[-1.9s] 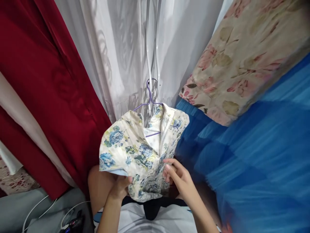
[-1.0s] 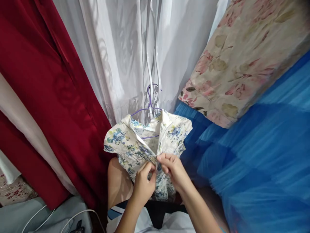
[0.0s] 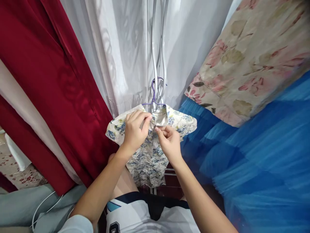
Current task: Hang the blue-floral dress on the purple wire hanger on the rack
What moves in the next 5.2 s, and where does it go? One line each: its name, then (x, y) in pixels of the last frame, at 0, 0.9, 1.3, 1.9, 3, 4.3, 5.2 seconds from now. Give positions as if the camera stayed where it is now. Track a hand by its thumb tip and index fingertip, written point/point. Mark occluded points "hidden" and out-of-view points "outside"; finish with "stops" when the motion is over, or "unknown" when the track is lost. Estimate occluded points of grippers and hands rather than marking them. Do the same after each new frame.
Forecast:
white blue-floral dress: (150, 149) (162, 145) (161, 142) (174, 159) (162, 153) (171, 147) (121, 178)
purple wire hanger: (154, 104) (154, 104) (154, 104) (154, 104) (154, 104) (153, 100) (138, 126)
left hand: (149, 118)/(151, 119) (116, 117)/(118, 118) (131, 133)/(134, 130) (171, 148)/(175, 139) (132, 150)/(128, 158) (137, 106)/(137, 104) (176, 117)/(178, 111)
right hand: (156, 129)/(159, 135) (151, 159)/(155, 165) (155, 156)/(153, 156) (180, 160)/(176, 158) (176, 115)/(171, 112) (217, 113)/(208, 117) (173, 157)/(178, 126)

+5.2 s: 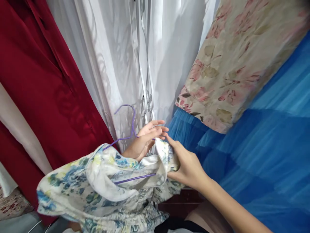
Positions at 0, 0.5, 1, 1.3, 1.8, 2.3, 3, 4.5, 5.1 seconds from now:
white blue-floral dress: (111, 194) (153, 157) (157, 171) (153, 167) (160, 163) (161, 158) (160, 153) (181, 165) (172, 199)
purple wire hanger: (130, 138) (155, 109) (155, 118) stops
left hand: (162, 129)/(165, 122) (109, 141)/(122, 131) (134, 163)/(131, 158) (137, 168)/(133, 163) (143, 172)/(138, 165) (159, 179)/(161, 180) (167, 176)/(167, 176) (158, 160)/(158, 163) (172, 180)/(174, 175)
right hand: (165, 167)/(166, 137) (189, 137)/(186, 115) (194, 178)/(204, 171) (161, 167)/(159, 173) (162, 170)/(163, 181) (161, 166)/(161, 175) (162, 127)/(163, 132) (184, 179)/(189, 188) (174, 180)/(167, 178)

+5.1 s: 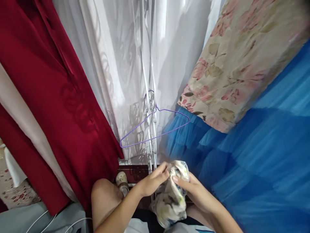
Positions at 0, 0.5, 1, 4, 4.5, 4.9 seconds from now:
white blue-floral dress: (172, 194) (158, 169) (144, 162) hidden hidden hidden
purple wire hanger: (156, 120) (156, 120) (156, 120) hidden hidden (147, 116)
left hand: (172, 176)/(174, 172) (131, 170)/(127, 169) (115, 141)/(120, 143) unknown
right hand: (174, 176)/(168, 174) (174, 145)/(176, 145) (165, 135)/(169, 140) unknown

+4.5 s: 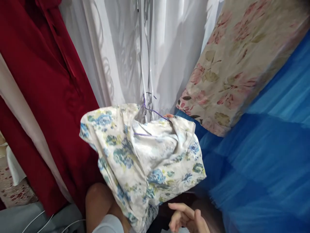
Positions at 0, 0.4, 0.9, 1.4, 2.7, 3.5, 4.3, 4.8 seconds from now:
white blue-floral dress: hidden hidden (143, 166) (144, 161) (140, 159) (146, 161) (145, 193) (161, 188)

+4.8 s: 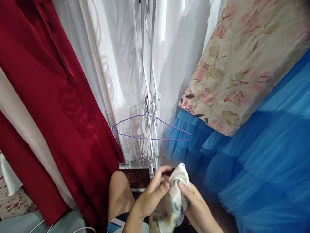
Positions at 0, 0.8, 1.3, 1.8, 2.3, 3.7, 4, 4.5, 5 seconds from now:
white blue-floral dress: (172, 197) (153, 172) (147, 163) (150, 162) (158, 164) (156, 162) (164, 171) (156, 165) (156, 168)
purple wire hanger: (149, 125) (149, 125) (149, 125) (144, 118) (138, 108) (160, 110) (157, 118) stops
left hand: (172, 186)/(175, 173) (133, 159)/(134, 162) (110, 135)/(114, 133) (125, 120)/(124, 118) (127, 118)/(123, 121) (132, 157)/(136, 151) (144, 177)/(143, 170) (152, 188)/(148, 177) (154, 195)/(146, 179)
right hand: (176, 183)/(170, 186) (167, 124)/(168, 127) (166, 127)/(163, 130) unknown

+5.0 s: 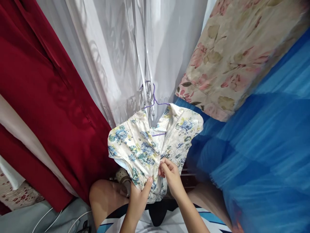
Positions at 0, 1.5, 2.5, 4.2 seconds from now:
white blue-floral dress: (154, 154) (155, 147) (165, 137) (157, 155)
left hand: (152, 178)/(145, 164) (155, 157)/(157, 155) (110, 128)/(109, 132) (118, 135)/(122, 136)
right hand: (160, 160)/(162, 169) (165, 119)/(164, 125) (155, 148)/(159, 155) (174, 128)/(171, 125)

